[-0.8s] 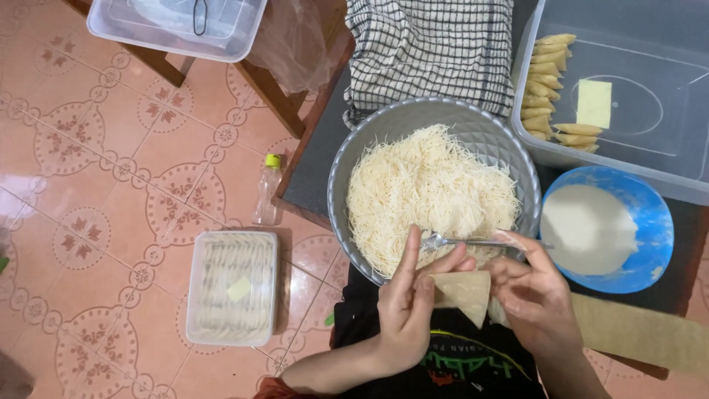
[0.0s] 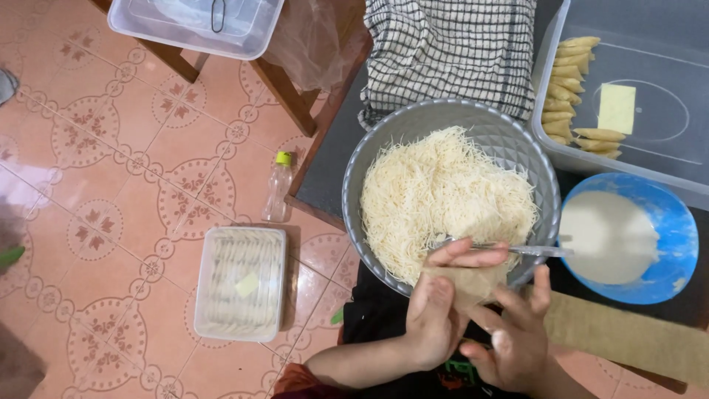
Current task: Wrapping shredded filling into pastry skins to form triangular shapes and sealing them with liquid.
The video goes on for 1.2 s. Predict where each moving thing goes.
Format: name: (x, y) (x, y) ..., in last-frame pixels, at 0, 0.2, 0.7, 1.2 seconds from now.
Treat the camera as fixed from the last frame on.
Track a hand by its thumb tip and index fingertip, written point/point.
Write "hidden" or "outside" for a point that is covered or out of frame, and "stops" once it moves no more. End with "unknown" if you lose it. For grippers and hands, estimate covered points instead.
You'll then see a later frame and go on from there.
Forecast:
folded triangular pastry skin: (471, 285) (465, 286) (465, 326) (372, 235)
metal fork: (507, 248) (507, 248) (507, 248) (474, 255)
left hand: (444, 281)/(467, 241) (443, 278)/(466, 252) (435, 331)/(461, 296) (369, 269)/(355, 219)
right hand: (476, 350)/(463, 299) (494, 288)/(532, 254) (494, 300)/(503, 239) (535, 273)/(515, 248)

